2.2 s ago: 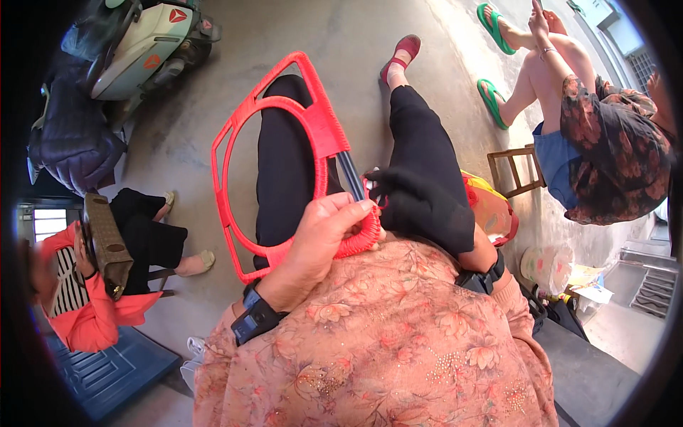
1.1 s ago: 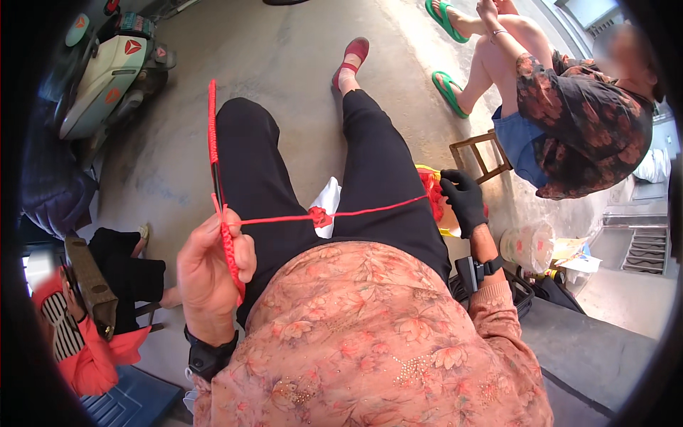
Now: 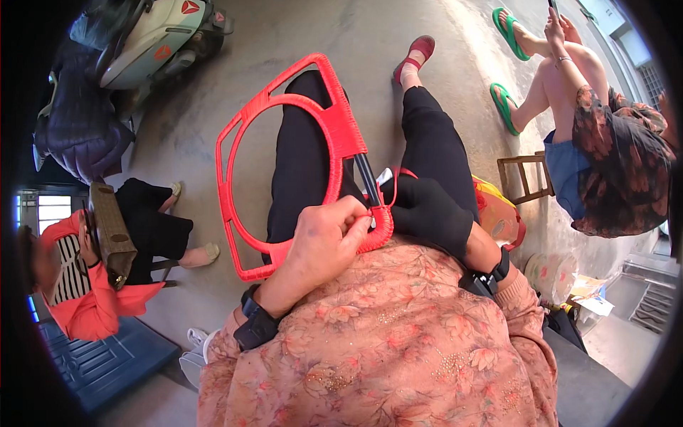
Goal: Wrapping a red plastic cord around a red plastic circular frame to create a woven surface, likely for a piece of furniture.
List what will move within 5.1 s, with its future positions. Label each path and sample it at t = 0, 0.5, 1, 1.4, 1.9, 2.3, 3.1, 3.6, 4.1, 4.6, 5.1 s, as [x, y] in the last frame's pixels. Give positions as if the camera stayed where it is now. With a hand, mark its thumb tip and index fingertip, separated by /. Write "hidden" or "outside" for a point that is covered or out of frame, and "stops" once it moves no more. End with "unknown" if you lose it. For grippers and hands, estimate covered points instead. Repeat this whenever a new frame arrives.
red plastic cord: [395, 187] [380, 190] [458, 202] [474, 207] [423, 184] [434, 196] [444, 183] [345, 189] [345, 181] [455, 204] [439, 202]
left hand: [365, 221]/[360, 214] [360, 212]/[356, 204] [373, 214]/[369, 193] [373, 206]/[377, 201] [371, 199]/[376, 202] [378, 204]/[384, 206] [366, 202]/[372, 202] [366, 201]/[372, 201] [368, 218]/[361, 191] [377, 211]/[385, 206] [379, 198]/[389, 205]
right hand: [385, 211]/[376, 200] [386, 205]/[382, 187] [501, 181]/[488, 179] [543, 187]/[537, 179] [419, 199]/[407, 191] [439, 156]/[426, 164] [463, 163]/[462, 149] [402, 197]/[395, 183] [377, 222]/[364, 200] [504, 177]/[488, 162] [435, 189]/[421, 191]

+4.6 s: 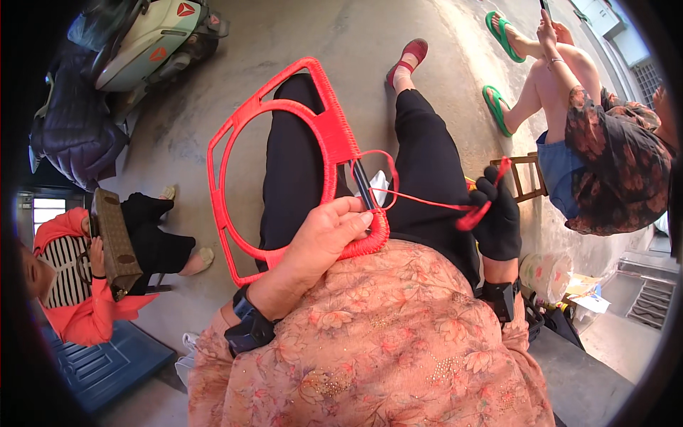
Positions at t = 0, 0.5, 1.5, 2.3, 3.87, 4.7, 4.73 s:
red cord-wrapped frame with circular opening: [286, 174] [293, 171] [290, 173] [289, 176] [287, 173] [302, 169] [302, 169]
red plastic cord: [448, 207] [432, 206] [425, 197] [419, 208] [402, 208] [403, 224] [402, 227]
left hand: [371, 215]/[378, 210] [373, 202]/[383, 210] [377, 207]/[385, 211] [381, 214]/[383, 215] [384, 247]/[372, 222] [375, 217]/[384, 223] [376, 219]/[385, 225]
right hand: [497, 180]/[482, 166] [429, 193]/[415, 195] [424, 202]/[421, 200] [424, 189]/[413, 209] [390, 236]/[386, 214] [423, 210]/[419, 197] [413, 209]/[407, 198]

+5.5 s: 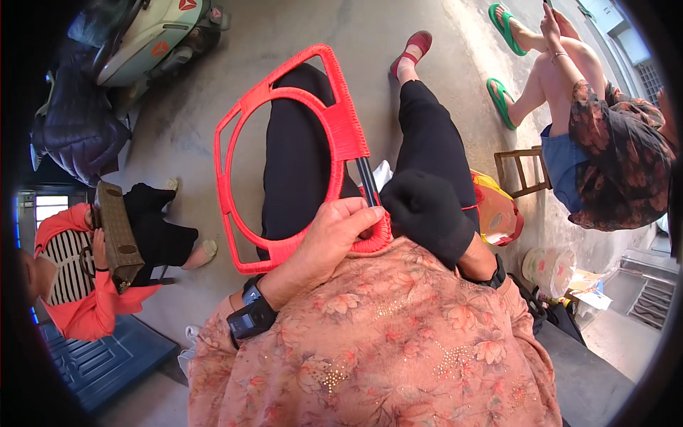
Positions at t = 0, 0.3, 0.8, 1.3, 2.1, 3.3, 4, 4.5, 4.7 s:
red plastic cord: [465, 208] [388, 219] [468, 213] [431, 209] [456, 212] [432, 221] [397, 198] [456, 183] [469, 190]
left hand: [380, 211]/[391, 219] [378, 211]/[391, 216] [381, 212]/[386, 219] [373, 213]/[380, 214] [351, 189]/[329, 156] [364, 176]/[361, 168] [363, 188]/[368, 191] [341, 175]/[326, 149] [363, 196]/[353, 170]
right hand: [393, 204]/[390, 190] [396, 207]/[378, 191] [390, 202]/[389, 193] [486, 196]/[483, 197] [498, 172]/[495, 174] [445, 221]/[437, 200] [393, 195]/[390, 178] [478, 156]/[469, 158] [505, 152]/[491, 153]

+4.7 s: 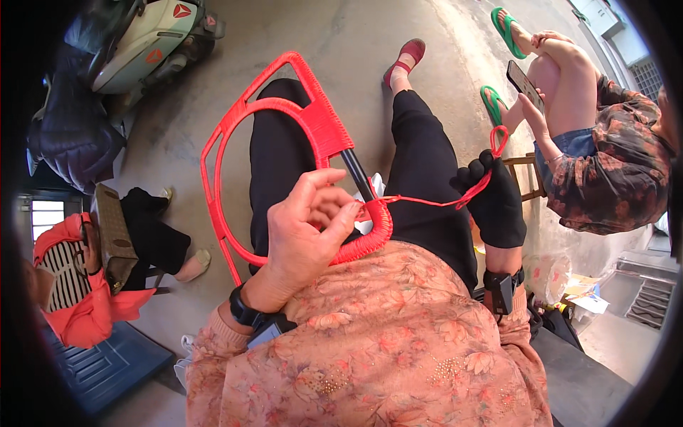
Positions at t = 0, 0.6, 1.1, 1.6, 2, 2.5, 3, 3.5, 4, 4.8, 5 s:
red plastic cord: [461, 201] [460, 188] [428, 213] [389, 194] [360, 188] [365, 185] [421, 186] [456, 191] [401, 192] [418, 210] [413, 204]
left hand: [352, 208]/[343, 182] [360, 206]/[367, 209] [367, 213]/[373, 221] [350, 204]/[364, 214] [358, 216]/[368, 213] [359, 217]/[372, 202] [361, 220]/[369, 210] [372, 206]/[378, 218] [368, 206]/[377, 216] [368, 210]/[371, 209] [369, 209]/[373, 207]
right hand: [497, 161]/[483, 163] [511, 145]/[505, 141] [463, 189]/[465, 187] [422, 192]/[411, 168] [385, 212]/[378, 205] [364, 229]/[358, 223] [454, 202]/[447, 185] [505, 208]/[495, 200] [379, 200]/[374, 198] [406, 218]/[401, 214] [420, 209]/[412, 202]

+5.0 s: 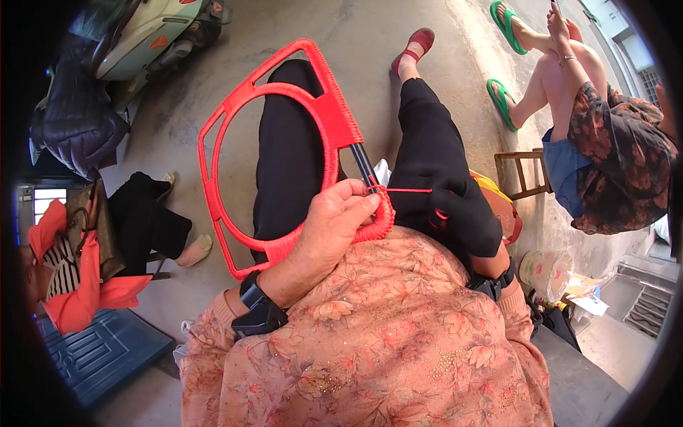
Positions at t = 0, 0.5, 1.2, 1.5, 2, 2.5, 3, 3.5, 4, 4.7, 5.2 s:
red plastic cord: [422, 192] [422, 223] [389, 202] [387, 200] [432, 215] [400, 200] [432, 212] [459, 222] [453, 204] [372, 184] [366, 192]
left hand: [377, 196]/[381, 194] [382, 198]/[387, 202] [378, 195]/[387, 198] [379, 198]/[386, 205] [376, 195]/[385, 202] [384, 204]/[390, 201] [388, 206]/[393, 200] [384, 189]/[388, 199] [374, 202]/[376, 200] [366, 206]/[361, 180] [360, 196]/[353, 191]
right hand: [429, 198]/[421, 190] [411, 221]/[413, 208] [399, 200]/[374, 177] [400, 200]/[388, 187] [448, 195]/[439, 178] [409, 211]/[403, 197] [380, 201]/[384, 200] [484, 172]/[472, 156] [451, 194]/[451, 170] [378, 171]/[370, 157] [388, 210]/[387, 210]

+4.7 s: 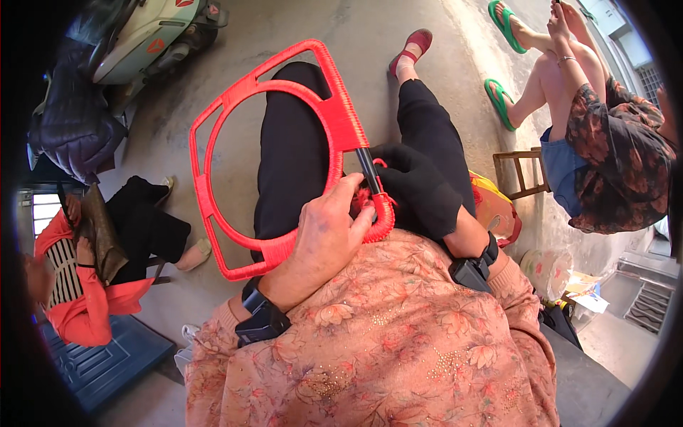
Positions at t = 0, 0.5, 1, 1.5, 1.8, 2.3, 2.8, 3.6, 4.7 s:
red plastic cord: [371, 187] [366, 195] [374, 183] [419, 182] [455, 184] [457, 184] [430, 214] [386, 184] [432, 195]
left hand: [366, 209]/[361, 183] [360, 199]/[353, 194] [365, 206]/[364, 188] [366, 206]/[355, 177] [373, 203]/[370, 186] [377, 192]/[386, 192] [345, 193]/[363, 201] [335, 198]/[343, 208] [369, 203]/[374, 207]
right hand: [378, 174]/[369, 160] [388, 213]/[387, 212] [378, 197]/[373, 185] [441, 179]/[441, 167] [474, 156]/[463, 144] [477, 148]/[467, 143] [432, 164]/[421, 152] [357, 198]/[354, 192] [435, 163]/[432, 187]

